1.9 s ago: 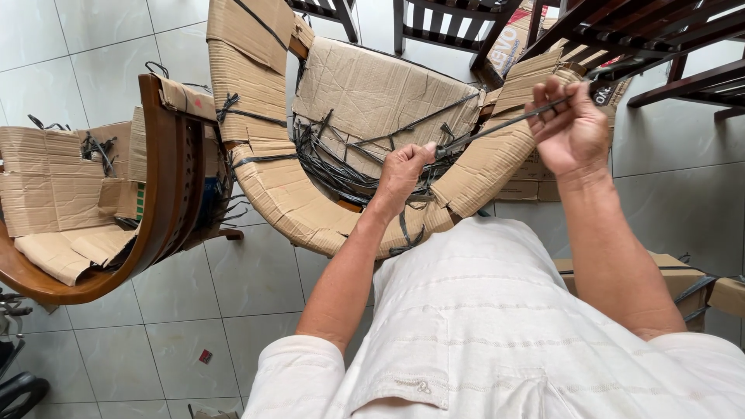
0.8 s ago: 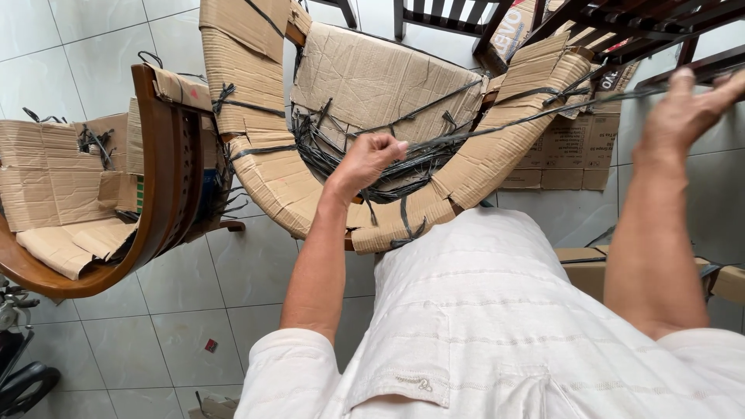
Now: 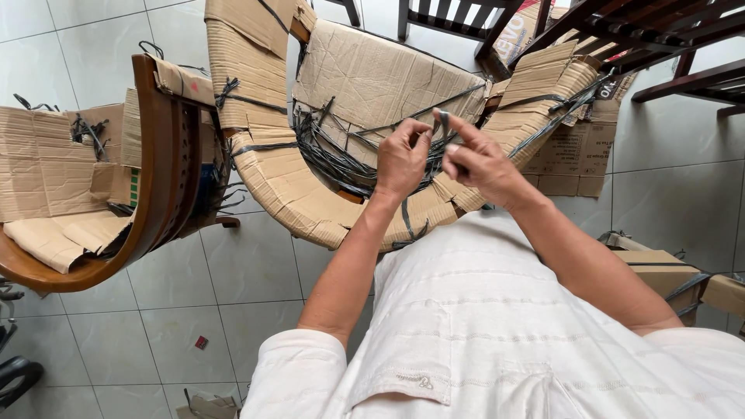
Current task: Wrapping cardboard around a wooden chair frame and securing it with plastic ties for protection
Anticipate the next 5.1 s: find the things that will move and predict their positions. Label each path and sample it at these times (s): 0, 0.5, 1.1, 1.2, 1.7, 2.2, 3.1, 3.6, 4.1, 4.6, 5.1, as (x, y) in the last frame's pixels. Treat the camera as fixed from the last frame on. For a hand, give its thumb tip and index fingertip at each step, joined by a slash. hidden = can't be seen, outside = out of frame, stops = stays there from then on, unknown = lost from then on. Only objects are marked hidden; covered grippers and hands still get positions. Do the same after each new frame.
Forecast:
black plastic tie: (442, 123) (431, 130) (440, 148) (443, 150) (446, 147) (453, 139) (472, 146) (477, 148) (523, 149) (548, 155) (525, 194)
left hand: (428, 133)/(432, 132) (439, 132)/(445, 150) (439, 141)/(441, 151) (444, 146)/(439, 153) (447, 151)/(443, 151) (453, 147)/(452, 148) (422, 138)/(426, 155) (435, 143)/(432, 158) (397, 149)/(391, 170) (401, 156)/(401, 171) (484, 157)/(482, 146)
right hand: (451, 149)/(438, 113) (441, 154)/(428, 128) (450, 151)/(443, 152) (451, 148)/(446, 149) (452, 145)/(450, 139) (449, 142)/(447, 150) (483, 166)/(479, 158) (498, 161)/(486, 171) (681, 78)/(650, 93) outside/(722, 107) (560, 140)/(544, 159)

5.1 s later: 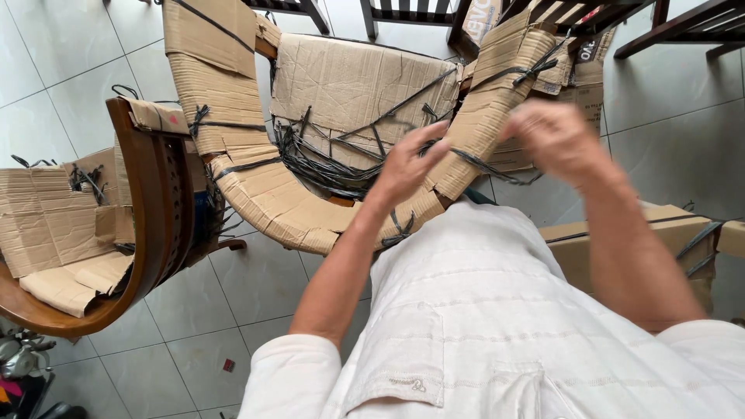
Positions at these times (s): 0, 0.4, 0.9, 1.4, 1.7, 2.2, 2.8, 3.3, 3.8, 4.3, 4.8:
black plastic tie: (495, 172) (494, 152) (658, 198) (532, 164) (455, 124) (396, 86) (511, 119) (515, 122) (506, 114) (525, 118) (510, 124)
left hand: (447, 142)/(447, 131) (435, 111)/(455, 124) (458, 128)/(459, 130) (447, 124)/(443, 136) (455, 130)/(460, 137) (409, 84)/(418, 93) (498, 114)/(503, 118) (515, 127)/(508, 138) (518, 114)/(513, 119) (504, 122)/(512, 118) (503, 120)/(504, 123)
right hand: (517, 113)/(507, 134) (537, 164)/(523, 176) (668, 212)/(656, 209) (503, 167)/(500, 166) (502, 166)/(500, 170) (530, 143)/(528, 159) (539, 139)/(539, 147) (542, 96)/(528, 106) (518, 106)/(519, 113) (568, 108)/(564, 114) (547, 130)/(549, 109)

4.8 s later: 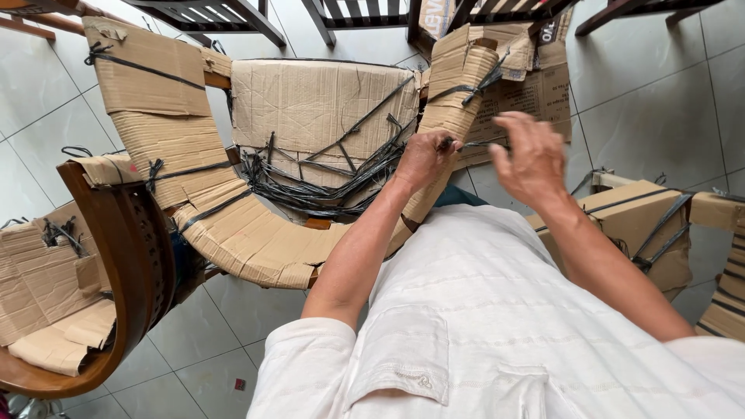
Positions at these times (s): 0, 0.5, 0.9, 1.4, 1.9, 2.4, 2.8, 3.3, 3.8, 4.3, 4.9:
black plastic tie: (463, 144) (453, 142) (451, 142) (453, 147) (457, 155) (450, 149) (451, 150) (473, 156) (457, 132) (450, 134) (446, 129)
left hand: (456, 142)/(458, 144) (454, 131)/(446, 144) (451, 127)/(444, 142) (454, 132)/(445, 125) (455, 162)/(443, 155) (450, 157)/(447, 164) (438, 153)/(437, 159) (457, 131)/(461, 141) (458, 149)/(461, 147) (459, 139)/(460, 140) (446, 134)/(441, 121)
right hand: (498, 150)/(497, 129) (454, 153)/(460, 141) (452, 144)/(457, 139) (455, 154)/(454, 161) (453, 154)/(448, 161) (454, 149)/(452, 153) (467, 143)/(467, 146) (501, 170)/(500, 178) (485, 113)/(473, 118) (465, 136)/(463, 140) (452, 142)/(456, 138)

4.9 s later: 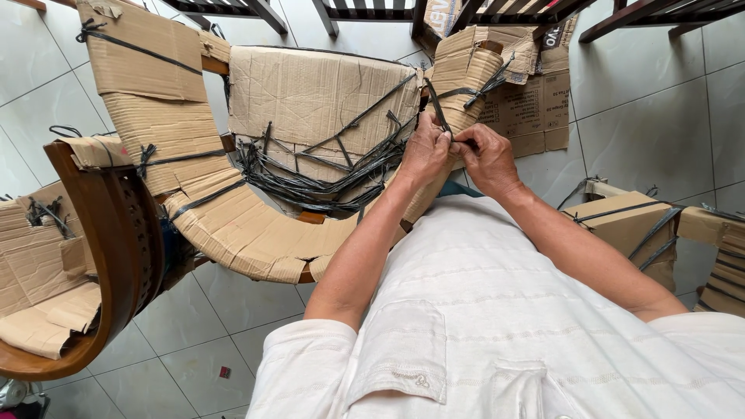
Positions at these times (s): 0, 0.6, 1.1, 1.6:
left hand: (447, 135)/(442, 121) (450, 148)/(447, 120) (449, 151)/(456, 125) (455, 158)/(451, 152)

